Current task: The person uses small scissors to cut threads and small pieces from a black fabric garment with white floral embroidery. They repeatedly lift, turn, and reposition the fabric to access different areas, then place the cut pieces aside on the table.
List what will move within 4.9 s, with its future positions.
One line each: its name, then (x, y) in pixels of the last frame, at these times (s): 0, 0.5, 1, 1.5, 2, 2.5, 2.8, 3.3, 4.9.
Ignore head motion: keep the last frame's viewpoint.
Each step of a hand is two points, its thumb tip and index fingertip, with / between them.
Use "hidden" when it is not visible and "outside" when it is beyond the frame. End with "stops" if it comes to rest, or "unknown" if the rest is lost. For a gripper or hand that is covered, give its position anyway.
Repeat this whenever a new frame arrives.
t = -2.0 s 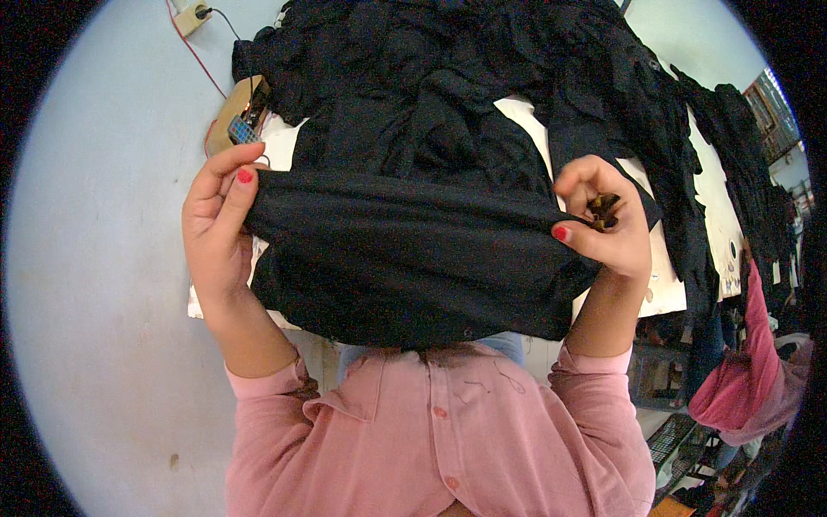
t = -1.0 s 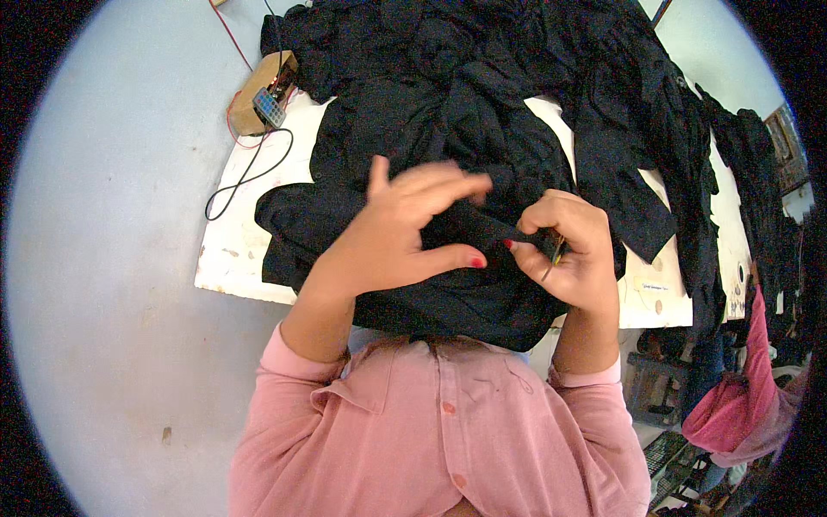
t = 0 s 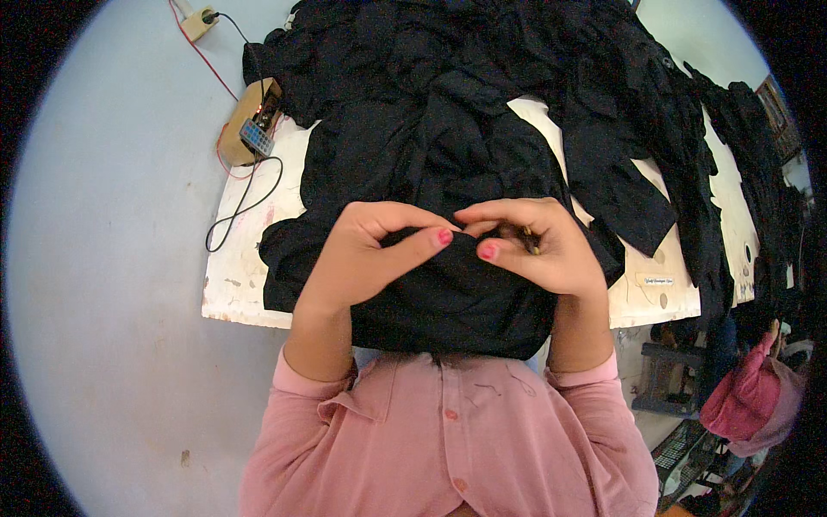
black garment with white floral embroidery: (446, 271) (441, 252) (454, 254) (454, 254) (449, 259) (445, 259) (442, 258) (442, 258) (429, 251)
small thread scissors: (527, 239) (565, 216) (537, 218) (518, 197) (484, 221) (478, 212) (472, 214) (472, 210) (533, 213)
left hand: (441, 238)/(443, 230) (390, 219)/(391, 212) (426, 228)/(418, 195) (436, 219)/(443, 214) (435, 220)/(445, 218) (442, 211)/(451, 217) (434, 207)/(452, 210) (437, 205)/(456, 207) (291, 175)/(260, 150)
right hand: (475, 255)/(469, 230) (520, 224)/(530, 213) (485, 222)/(488, 214) (507, 215)/(509, 181) (482, 241)/(476, 196) (486, 228)/(482, 189) (480, 229)/(477, 189) (483, 224)/(480, 186) (510, 233)/(522, 209)

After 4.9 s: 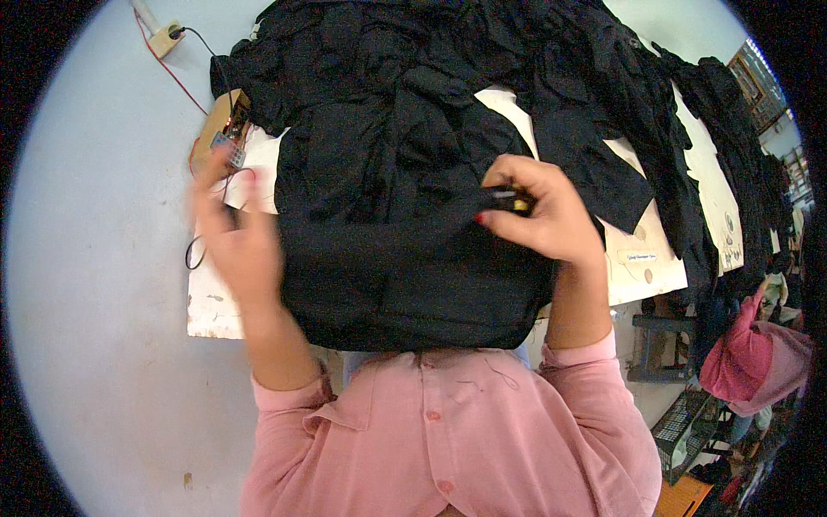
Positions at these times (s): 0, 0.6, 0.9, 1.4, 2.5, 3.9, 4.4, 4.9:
black garment with white floral embroidery: (407, 246) (424, 253) (426, 260) (411, 256) (414, 257) (384, 255) (381, 260) (392, 253)
small thread scissors: (509, 199) (516, 196) (502, 214) (491, 228) (465, 215) (525, 220) (546, 209) (570, 209)
left hand: (264, 180)/(232, 157) (356, 241)/(349, 221) (417, 224)/(421, 198) (405, 200)/(412, 195) (412, 205)/(420, 203) (182, 198)/(200, 187) (146, 243)/(157, 230) (212, 206)/(187, 199)
right hand: (488, 220)/(497, 196) (463, 215)/(461, 197) (454, 230)/(441, 214) (451, 245)/(446, 219) (464, 227)/(469, 180) (497, 235)/(495, 224) (512, 221)/(516, 209) (533, 216)/(527, 205)

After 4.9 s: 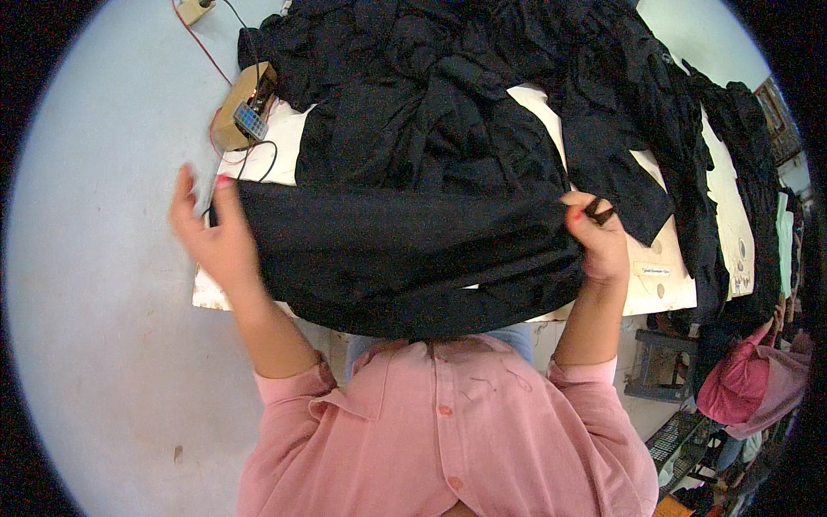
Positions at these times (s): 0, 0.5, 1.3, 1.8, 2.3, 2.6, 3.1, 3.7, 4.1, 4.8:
black garment with white floral embroidery: (413, 239) (426, 228) (411, 224) (424, 224) (426, 225) (426, 226) (420, 227) (450, 261) (463, 285) (470, 276)
small thread scissors: (596, 213) (517, 215) (596, 212) (568, 209) (540, 206) (536, 210) (543, 194) (651, 178) (550, 174) (538, 253)
left hand: (232, 174)/(206, 166) (349, 153)/(356, 152) (200, 178)/(214, 175) (321, 165)/(291, 138) (318, 146)/(321, 150) (242, 137)/(254, 130) (153, 156)/(166, 157) (257, 472)/(290, 446) (498, 231)/(499, 192) (458, 226)/(493, 214)
right hand: (559, 217)/(553, 205) (504, 222)/(509, 201) (554, 223)/(559, 207) (527, 197)/(520, 190) (513, 221)/(527, 196) (512, 230)/(526, 203) (525, 213)/(531, 189) (612, 174)/(617, 161) (507, 187)/(511, 178) (510, 236)/(516, 204)

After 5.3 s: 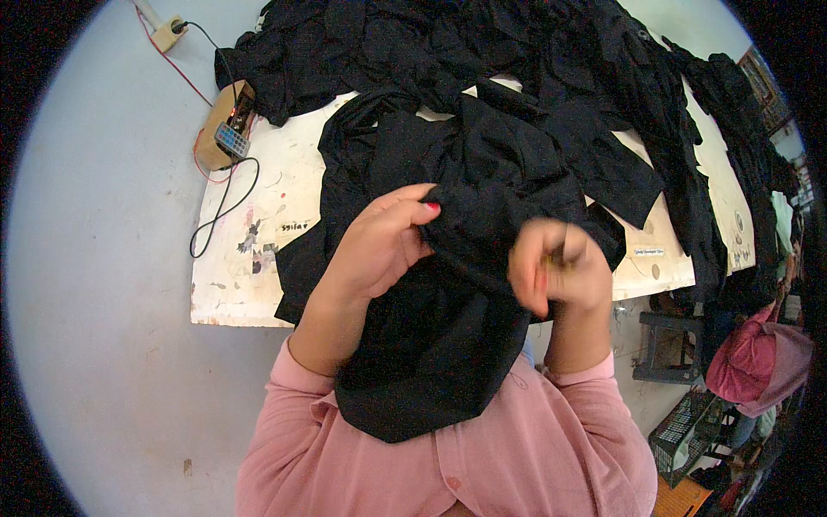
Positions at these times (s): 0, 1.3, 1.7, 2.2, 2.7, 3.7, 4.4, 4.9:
black garment with white floral embroidery: (446, 265) (418, 215) (437, 223) (444, 224) (421, 208) (420, 198) (394, 209) (376, 234)
small thread scissors: (553, 261) (633, 145) (528, 163) (615, 178) (528, 206) (540, 222) (372, 327) (450, 191)
left hand: (427, 208)/(459, 195) (281, 106)/(281, 99) (415, 200)/(376, 124) (355, 219)/(344, 202) (412, 258)/(423, 254) (324, 147)/(374, 120) (341, 200)/(358, 179) (329, 208)/(346, 188)
right hand: (541, 270)/(527, 264) (615, 138)/(635, 121) (510, 112)/(514, 87) (593, 167)/(600, 147) (480, 210)/(472, 159) (523, 223)/(543, 213) (397, 310)/(372, 291) (415, 188)/(427, 187)

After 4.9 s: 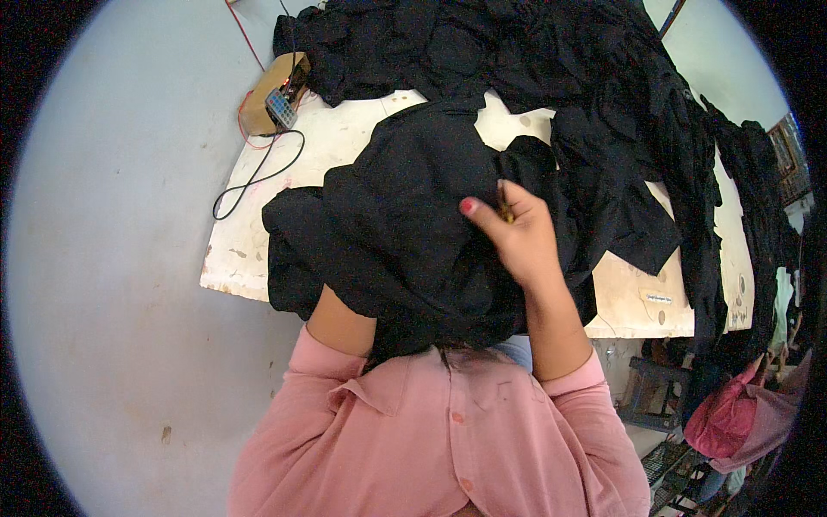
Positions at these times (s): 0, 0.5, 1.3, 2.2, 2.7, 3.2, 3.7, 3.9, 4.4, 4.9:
black garment with white floral embroidery: (420, 233) (421, 219) (483, 233) (490, 200) (470, 219) (450, 223) (497, 205) (487, 207) (470, 177) (480, 239)
small thread scissors: (504, 207) (551, 215) (635, 178) (679, 195) (617, 188) (630, 170) (641, 154) (645, 148) hidden hidden
left hand: (375, 198)/(394, 181) (366, 186)/(384, 170) (452, 267)/(454, 236) (358, 117)/(389, 101) (363, 151)/(395, 137) (331, 138)/(366, 119) (392, 130)/(398, 110) (422, 121)/(398, 125) (344, 69)/(305, 61) (481, 161)/(483, 125)
right hand: (473, 197)/(481, 198) (517, 192)/(542, 179) (609, 158)/(597, 158) (663, 168)/(657, 173) (585, 162)/(608, 156) (532, 237)/(569, 193) (680, 178)/(658, 147) (618, 136)/(632, 134) (681, 165)/(681, 152) (702, 180)/(691, 168)

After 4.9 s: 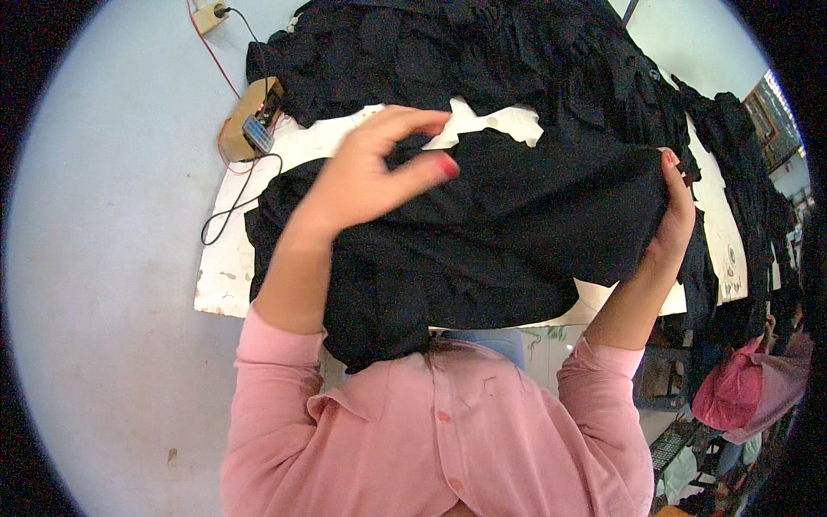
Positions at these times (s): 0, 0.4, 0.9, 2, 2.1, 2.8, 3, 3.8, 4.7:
black garment with white floral embroidery: (452, 239) (457, 231) (443, 234) (459, 243) (450, 250) (483, 257) (483, 258) (458, 219) (449, 228)
small thread scissors: hidden hidden (548, 210) (509, 229) (504, 224) hidden hidden (560, 196) (584, 197)
left hand: (441, 165)/(441, 130) (436, 146)/(438, 141) (431, 151)/(441, 162) (404, 256)/(425, 208) (435, 268)/(460, 214) (394, 280)/(397, 264) (447, 231)/(460, 196) (455, 290)/(456, 286) (338, 264)/(347, 229)
right hand: (668, 154)/(657, 145) (617, 164)/(628, 160) (510, 199)/(509, 202) (490, 229)/(519, 156) (463, 244)/(480, 170) (669, 258)/(668, 240) (552, 220)/(584, 184) (545, 190)/(535, 157) (561, 206)/(595, 191)

